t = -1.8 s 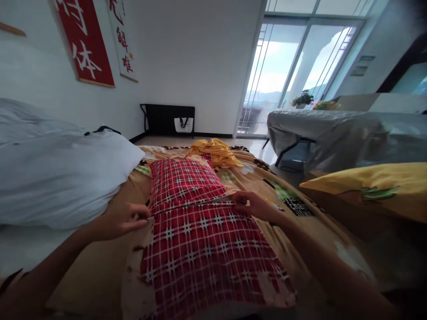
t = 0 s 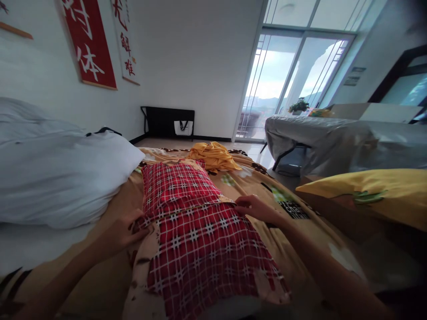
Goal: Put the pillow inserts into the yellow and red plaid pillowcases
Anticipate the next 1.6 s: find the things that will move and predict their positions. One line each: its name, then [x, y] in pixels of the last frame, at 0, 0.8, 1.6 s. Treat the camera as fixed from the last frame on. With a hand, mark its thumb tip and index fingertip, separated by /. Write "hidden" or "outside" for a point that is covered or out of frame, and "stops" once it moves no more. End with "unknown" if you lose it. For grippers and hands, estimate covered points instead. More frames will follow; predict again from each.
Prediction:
left hand: [151, 227]/[144, 228] [146, 222]/[152, 215] [158, 213]/[158, 220]
right hand: [233, 208]/[235, 211] [210, 199]/[207, 201] [205, 201]/[205, 205]

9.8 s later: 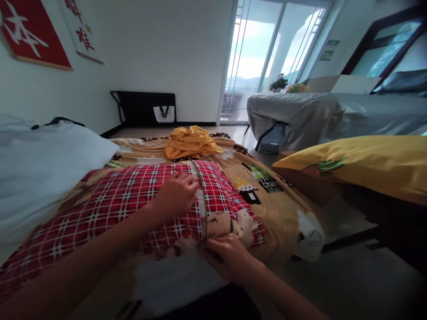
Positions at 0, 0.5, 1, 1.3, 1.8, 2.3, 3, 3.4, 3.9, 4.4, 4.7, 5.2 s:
red plaid pillow: [140, 204] [150, 214] [136, 215] [122, 211] [127, 236] [128, 248] [118, 232] [122, 229] [133, 225] [135, 230] [141, 225] [140, 230]
left hand: [197, 194]/[195, 191] [189, 166]/[185, 169] [186, 186]/[182, 194] [185, 199]/[188, 198] [187, 176]/[183, 186] [186, 180]/[185, 191] [189, 163]/[198, 172] [188, 172]/[198, 174] [180, 152]/[186, 155] [192, 183]/[190, 190] [188, 174]/[187, 183] [191, 187]/[193, 188]
right hand: [206, 253]/[208, 260] [207, 273]/[210, 275] [215, 183]/[212, 174] [207, 178]/[200, 177] [205, 189]/[201, 195] [191, 182]/[193, 187] [190, 171]/[193, 176] [192, 169]/[184, 168] [198, 189]/[199, 196] [199, 189]/[198, 195] [197, 196]/[198, 205] [198, 182]/[196, 187]

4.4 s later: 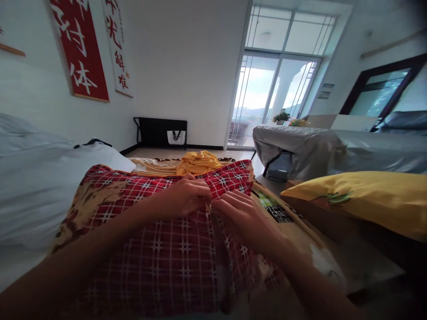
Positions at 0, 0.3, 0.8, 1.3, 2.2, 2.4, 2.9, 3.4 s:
left hand: [209, 203]/[207, 209] [205, 195]/[203, 203] [207, 207]/[209, 208] [207, 205]/[204, 209] [198, 186]/[202, 191] [203, 200]/[210, 205] [206, 220]/[210, 225] [205, 210]/[202, 213]
right hand: [215, 208]/[214, 214] [213, 215]/[212, 223] [214, 203]/[212, 207] [213, 202]/[210, 206] [212, 225]/[210, 229] [217, 225]/[214, 231] [213, 225]/[213, 228] [211, 224]/[211, 230]

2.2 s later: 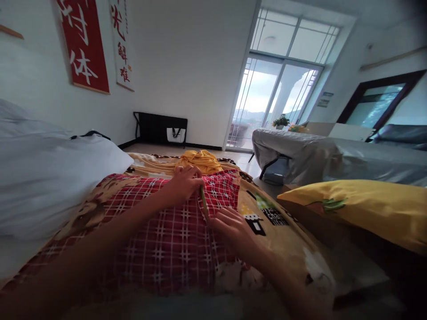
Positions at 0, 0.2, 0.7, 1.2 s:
left hand: [199, 185]/[203, 190] [204, 199]/[210, 205] [206, 220]/[209, 225] [205, 210]/[201, 212]

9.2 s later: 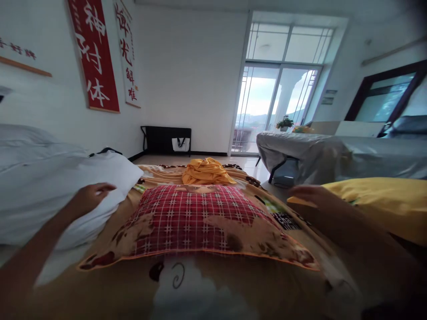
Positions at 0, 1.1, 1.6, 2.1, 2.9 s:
left hand: [115, 190]/[116, 192] [192, 201]/[192, 193] stops

